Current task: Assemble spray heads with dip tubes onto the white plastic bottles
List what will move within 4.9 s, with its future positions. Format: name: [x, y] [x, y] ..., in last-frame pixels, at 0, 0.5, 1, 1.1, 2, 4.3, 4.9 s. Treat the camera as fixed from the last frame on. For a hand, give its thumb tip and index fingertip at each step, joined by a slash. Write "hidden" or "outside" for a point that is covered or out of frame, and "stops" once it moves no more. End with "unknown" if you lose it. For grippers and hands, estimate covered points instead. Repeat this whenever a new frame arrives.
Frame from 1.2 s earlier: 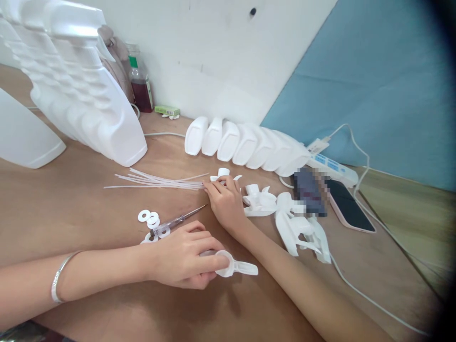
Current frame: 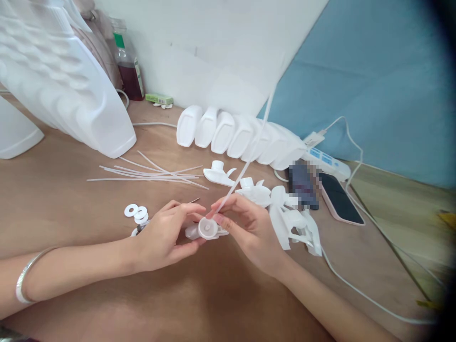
white trigger spray head: [207, 229] [208, 230] [209, 229] [209, 229] [205, 234] hidden [379, 300]
thin translucent dip tube: [256, 139] [264, 131] [290, 125] [285, 136] [180, 284] hidden [275, 208]
left hand: [199, 235]/[206, 213] [199, 237]/[206, 216] [198, 235]/[207, 218] [198, 236]/[209, 219] [200, 240]/[215, 225] unknown
right hand: [216, 215]/[214, 211] [214, 221]/[215, 216] [215, 226]/[211, 227] [216, 220]/[214, 228] [216, 228]/[209, 238] unknown

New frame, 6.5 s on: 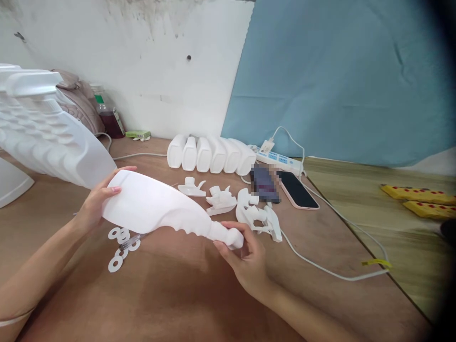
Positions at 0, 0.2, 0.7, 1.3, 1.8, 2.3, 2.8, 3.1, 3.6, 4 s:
white trigger spray head: [231, 237] [230, 241] [229, 245] [233, 244] [230, 246] [228, 248] [229, 253] [234, 259] [222, 239] [232, 243]
white plastic bottle: [155, 204] [156, 205] [162, 200] [168, 201] [155, 204] [148, 216] [154, 214] [148, 215] [140, 199] [147, 207]
left hand: [124, 186]/[132, 168] [126, 188]/[124, 178] [127, 187]/[133, 183] [130, 187]/[125, 187] [98, 167]/[129, 178] [109, 191]/[128, 187] [125, 221]/[134, 175] [115, 223]/[119, 177] [112, 185]/[119, 166] [121, 195]/[125, 164]
right hand: [218, 241]/[222, 227] [222, 237]/[223, 235] [218, 240]/[222, 233] [223, 233]/[224, 233] [218, 243]/[221, 238] [216, 250]/[221, 240] [222, 236]/[221, 240] [227, 231]/[218, 237] [222, 243]/[224, 227] [231, 225]/[226, 242]

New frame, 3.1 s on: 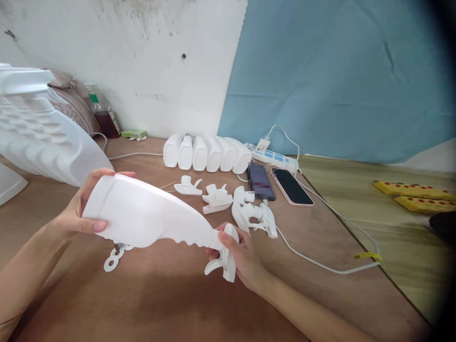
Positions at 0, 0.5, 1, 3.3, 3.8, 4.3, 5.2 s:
white trigger spray head: [226, 253] [215, 233] [225, 237] outside outside outside outside
white plastic bottle: [142, 213] [137, 196] [141, 203] outside outside outside outside
white trigger spray head: [187, 186] [187, 186] [187, 186] [187, 186] [187, 186] [187, 186] [180, 201]
left hand: [110, 221]/[114, 176] [107, 184]/[115, 165] [116, 193]/[120, 163] outside outside [66, 231]/[68, 207] [128, 226]/[129, 226]
right hand: [222, 228]/[214, 234] [218, 240]/[220, 224] [226, 222]/[222, 239] unknown

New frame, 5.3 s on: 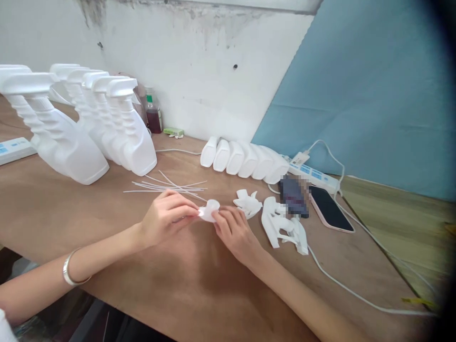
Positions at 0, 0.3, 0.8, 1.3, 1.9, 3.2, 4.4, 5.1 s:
white trigger spray head: [210, 211] [206, 234] [208, 234] [210, 244] stops
white ring washer: [200, 212] [212, 227] [211, 231] [210, 244] [210, 243] hidden hidden hidden
thin translucent dip tube: hidden hidden hidden hidden hidden [182, 190] [193, 190] [203, 166]
left hand: [195, 216]/[199, 216] [203, 230]/[212, 230] [201, 238]/[208, 237] [207, 248]/[210, 241] [207, 250]/[211, 245] [179, 194]/[178, 194] [188, 225]/[186, 228] [212, 232]/[210, 233]
right hand: [219, 222]/[211, 215] [218, 248]/[209, 243] [223, 244]/[214, 237] [216, 251]/[213, 241] [215, 250]/[209, 244] [214, 252]/[210, 235] stops

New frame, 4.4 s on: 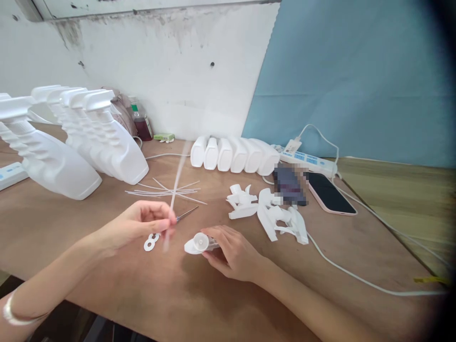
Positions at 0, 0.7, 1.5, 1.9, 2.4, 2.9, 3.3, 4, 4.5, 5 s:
white trigger spray head: [200, 244] [201, 245] [201, 246] [202, 246] [202, 247] [203, 247] [210, 243] [237, 260] [241, 256] [335, 211]
thin translucent dip tube: [175, 192] [184, 167] [187, 170] [185, 175] [191, 189] [149, 277] [173, 169] [157, 205] [130, 232] [261, 177]
white plastic bottle: [198, 151] [198, 151] [198, 151] [198, 151] [198, 151] [198, 151] [198, 151] [198, 151] [178, 146] [157, 163]
left hand: [171, 228]/[171, 231] [199, 232]/[198, 233] [200, 235]/[202, 233] [201, 237]/[204, 237] [202, 235]/[203, 239] [199, 241]/[193, 246] [206, 232]/[202, 229] [203, 168]/[194, 141] [179, 152]/[161, 142] [126, 167]/[134, 160]
right hand: [207, 252]/[201, 237] [206, 253]/[201, 237] [206, 254]/[202, 238] [207, 253]/[201, 239] [203, 255]/[203, 241] [201, 258]/[201, 239] [209, 257]/[213, 234] [236, 274]/[242, 252] [245, 264]/[243, 242] [335, 206]/[344, 198]

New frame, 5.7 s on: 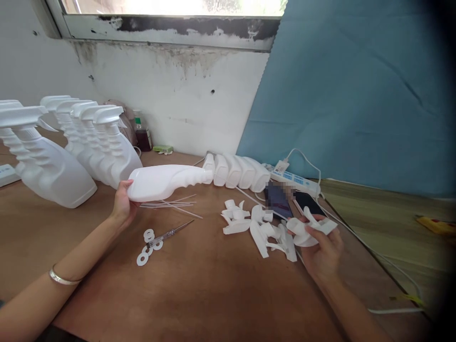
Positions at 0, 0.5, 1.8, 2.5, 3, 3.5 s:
white trigger spray head: [309, 229] [307, 229] [264, 248] [265, 245] [266, 243] [266, 248]
white plastic bottle: [164, 181] [163, 181] [193, 214] [205, 213] [205, 217] [203, 217]
left hand: [133, 182]/[141, 174] [131, 181]/[139, 175] [160, 200]/[160, 199] [163, 205]/[163, 203] [179, 220]/[175, 198] [176, 223]/[176, 207]
right hand: [306, 225]/[313, 218] [304, 226]/[310, 216] [249, 252]/[255, 238] [260, 239]/[258, 232] [257, 242]/[260, 229] [253, 250]/[261, 242]

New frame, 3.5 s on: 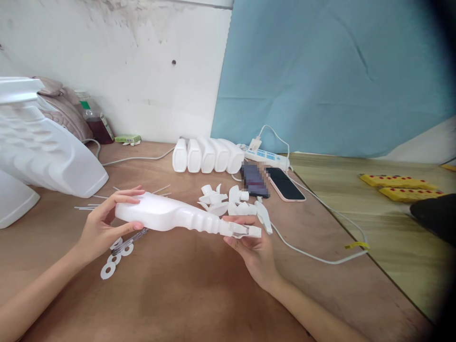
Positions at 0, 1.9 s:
white plastic bottle: [164, 213] [155, 229]
left hand: [141, 223]/[138, 205] [125, 232]/[128, 216]
right hand: [228, 235]/[236, 224] [236, 217]/[229, 220]

